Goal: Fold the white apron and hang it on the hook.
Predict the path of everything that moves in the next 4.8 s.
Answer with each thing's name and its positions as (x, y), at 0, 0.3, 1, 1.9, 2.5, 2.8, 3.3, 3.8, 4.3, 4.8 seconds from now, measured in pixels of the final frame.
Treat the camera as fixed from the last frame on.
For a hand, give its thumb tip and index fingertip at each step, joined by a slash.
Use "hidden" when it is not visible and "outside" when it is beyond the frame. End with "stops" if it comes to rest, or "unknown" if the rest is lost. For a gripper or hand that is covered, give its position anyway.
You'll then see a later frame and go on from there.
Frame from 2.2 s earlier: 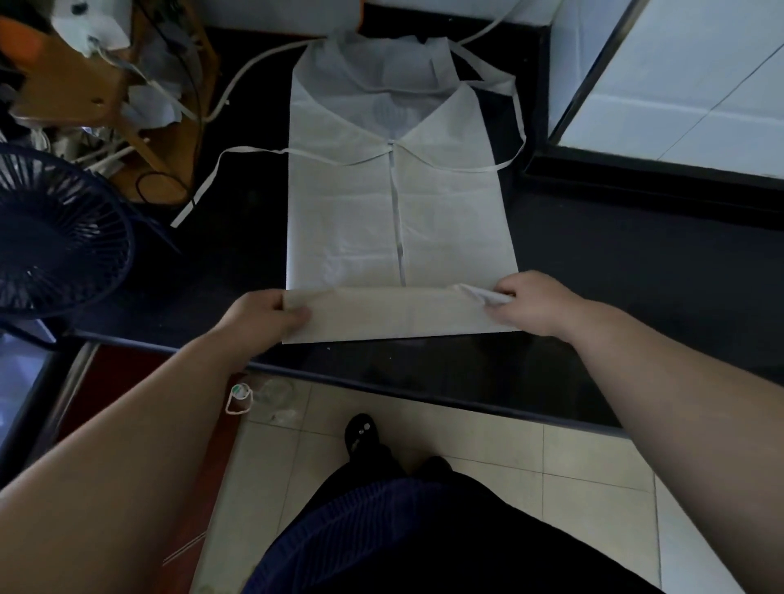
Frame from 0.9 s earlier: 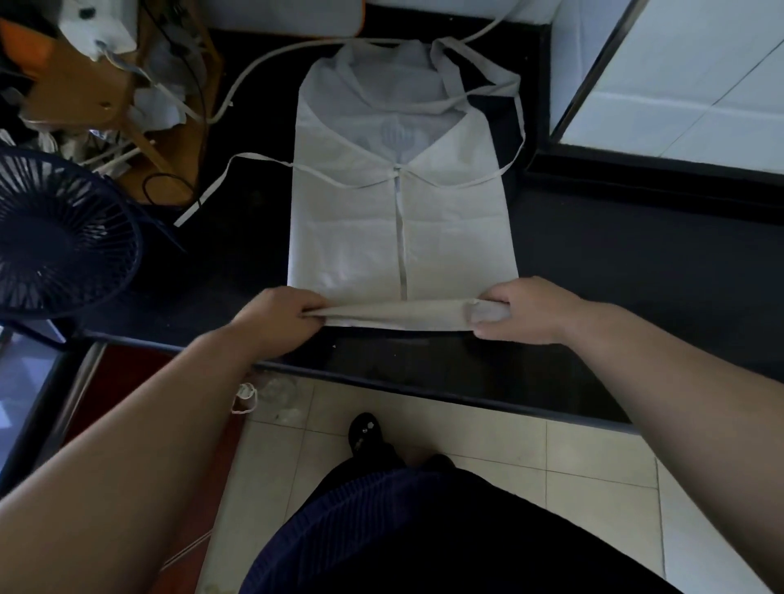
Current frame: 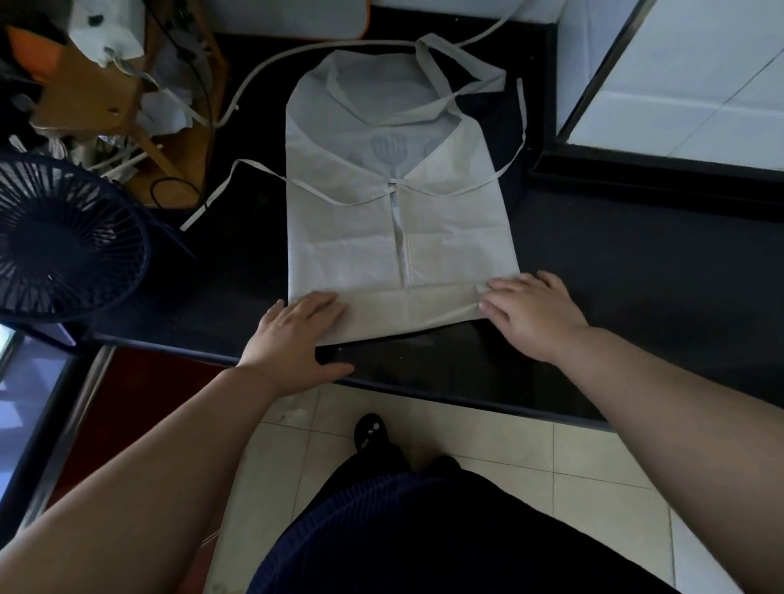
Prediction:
white apron: (394, 208) (398, 218) (390, 211) (388, 208) (385, 217) (385, 220) (384, 224) (382, 219) (381, 222) (378, 232)
left hand: (354, 360)/(344, 299) (353, 371)/(340, 296) (301, 293)/(301, 301) (348, 330)/(336, 276) (300, 284)/(288, 295) (309, 291)/(324, 247) (272, 244)/(269, 254) (342, 296)/(333, 273) (343, 329)/(335, 287) (306, 280)/(283, 268)
right hand: (479, 300)/(474, 296) (488, 336)/(484, 317) (493, 297)/(502, 288) (454, 298)/(456, 281) (481, 277)/(500, 270) (474, 272)/(462, 236) (506, 239)/(502, 237) (431, 317)/(438, 284) (458, 284)/(470, 294) (462, 274)/(461, 267)

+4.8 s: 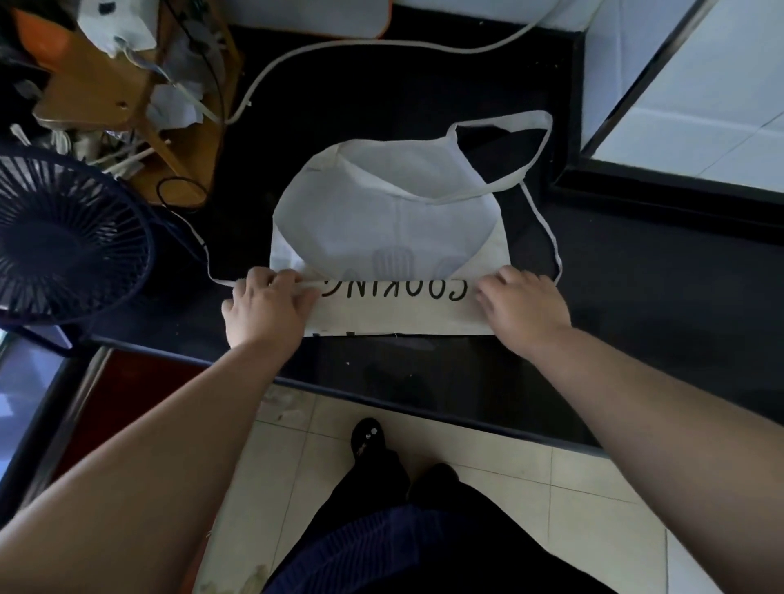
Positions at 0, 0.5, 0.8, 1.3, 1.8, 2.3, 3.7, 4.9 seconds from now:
white apron: (392, 242) (394, 241) (399, 249) (396, 256) (407, 275) (410, 289) (392, 251) (403, 295)
left hand: (315, 288)/(292, 275) (334, 326)/(322, 298) (307, 297)/(307, 297) (309, 320)/(335, 277) (327, 326)/(339, 307) (327, 294)/(334, 256) (354, 239)/(363, 231) (337, 263)/(321, 271)
right hand: (477, 290)/(476, 281) (498, 311)/(471, 282) (510, 293)/(518, 301) (458, 317)/(470, 272) (475, 318)/(499, 328) (487, 299)/(475, 269) (414, 263)/(427, 238) (463, 286)/(477, 262)

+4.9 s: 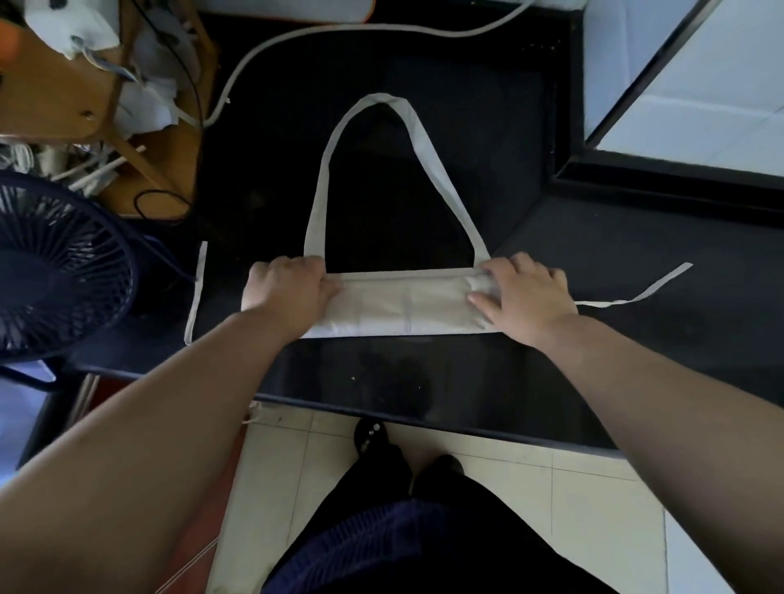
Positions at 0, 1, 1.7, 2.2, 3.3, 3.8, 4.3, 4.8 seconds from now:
white apron: (404, 301) (398, 294) (431, 298) (432, 340) (431, 404) (436, 409) (434, 409) (432, 403)
left hand: (333, 271)/(316, 280) (342, 298)/(327, 284) (366, 316)/(369, 266) (400, 352)/(415, 318) (414, 361)/(431, 368) (429, 378)/(441, 386) (427, 367)/(444, 391) (425, 375)/(436, 372)
right hand: (467, 290)/(480, 262) (418, 304)/(441, 281) (479, 276)/(495, 300) (478, 351)/(468, 318) (413, 368)/(438, 399) (423, 369)/(416, 383) (424, 352)/(412, 373) (431, 369)/(422, 349)

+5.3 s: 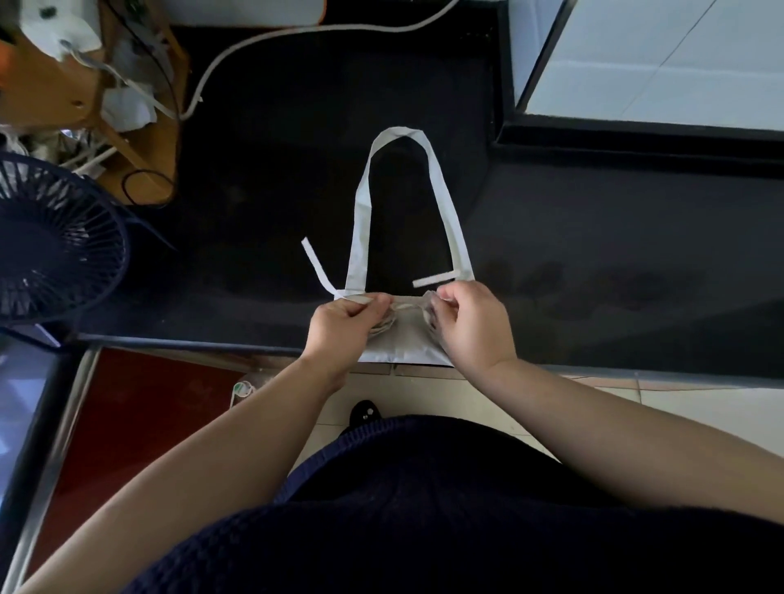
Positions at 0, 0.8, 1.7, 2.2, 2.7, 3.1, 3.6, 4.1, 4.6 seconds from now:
white apron: (404, 331) (403, 334) (398, 330) (392, 305) (393, 304) (390, 330) (398, 280) (400, 275) (410, 298)
left hand: (387, 299)/(393, 302) (347, 313)/(338, 337) (326, 302)/(335, 310) (313, 286)/(313, 301) (388, 359)/(375, 290) (345, 345)/(363, 323) (390, 259)/(329, 230) (392, 284)/(371, 232) (398, 276)/(399, 275)
right hand: (437, 293)/(437, 293) (472, 323)/(479, 341) (444, 335)/(443, 343) (452, 320)/(432, 295) (415, 349)/(427, 303) (430, 378)/(441, 347) (412, 260)/(425, 284) (397, 279)/(410, 293) (411, 260)/(434, 290)

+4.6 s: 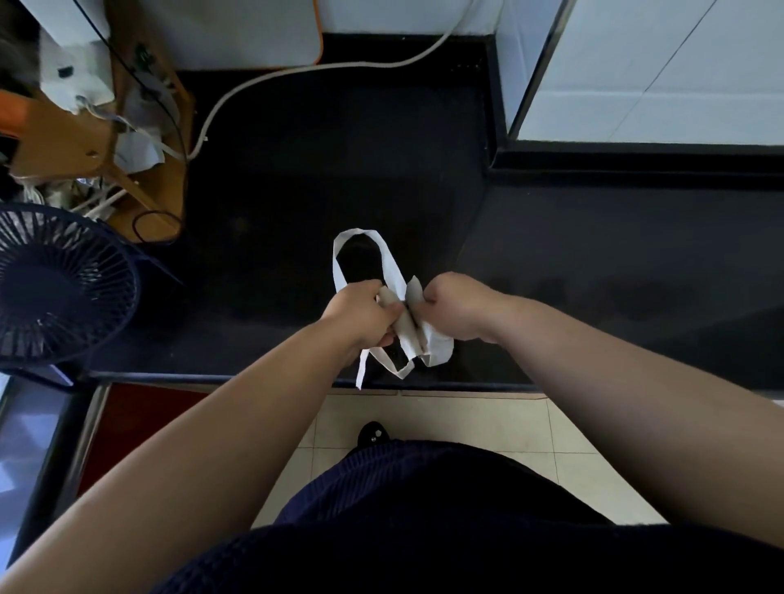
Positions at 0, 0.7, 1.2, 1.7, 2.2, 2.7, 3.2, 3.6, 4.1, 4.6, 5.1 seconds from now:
white apron: (414, 323) (399, 324) (402, 335) (402, 335) (402, 338) (406, 337) (410, 339) (413, 330) (410, 321) (409, 311) (419, 330)
left hand: (401, 302)/(402, 301) (387, 312)/(391, 297) (394, 304)/(406, 297) (395, 298)/(401, 299) (403, 288)/(403, 292) (401, 290)/(400, 296) (404, 287)/(404, 295) (404, 282)/(409, 292) (403, 280)/(399, 295) (391, 268)/(394, 277) (416, 298)/(415, 310)
right hand: (413, 286)/(437, 316) (411, 321)/(403, 317) (397, 308)/(390, 321) (396, 286)/(399, 296) (401, 297)/(410, 312) (405, 297)/(399, 303) (414, 307)/(408, 318) (418, 289)/(412, 293) (428, 272)/(421, 289) (426, 267)/(425, 286) (413, 289)/(422, 293)

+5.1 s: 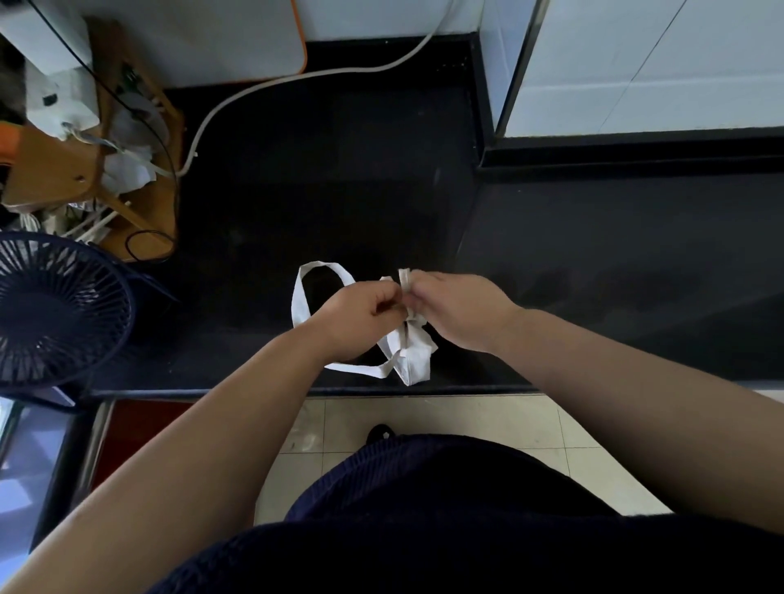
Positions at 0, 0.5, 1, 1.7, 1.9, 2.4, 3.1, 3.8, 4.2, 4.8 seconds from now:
white apron: (410, 337) (406, 338) (407, 330) (392, 319) (390, 323) (392, 333) (413, 303) (562, 316) outside outside
left hand: (405, 306)/(405, 318) (397, 302)/(388, 293) (394, 304)/(393, 298) (361, 306)/(353, 318) (374, 306)/(371, 284) (386, 303)/(387, 301) (412, 322)/(390, 273) (566, 205)/(571, 207) outside unknown
right hand: (402, 296)/(412, 299) (399, 298)/(403, 314) (405, 296)/(401, 308) (407, 287)/(401, 295) (398, 302)/(394, 310) (386, 287)/(383, 298) (425, 262)/(442, 257) (648, 312)/(662, 316) outside unknown

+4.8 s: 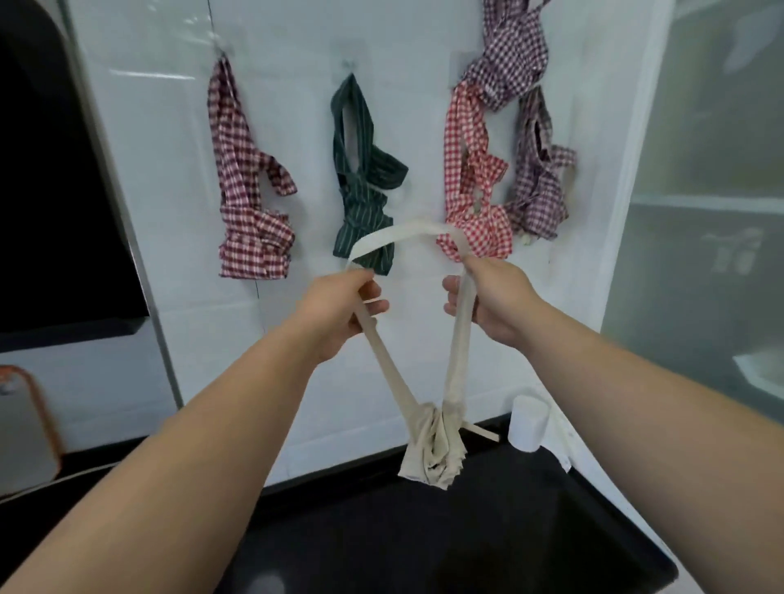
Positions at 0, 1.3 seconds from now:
white apron: (434, 441) (345, 282)
left hand: (372, 272)/(376, 288) (239, 24)/(234, 26)
right hand: (461, 256)/(455, 269) (280, 57)/(289, 73)

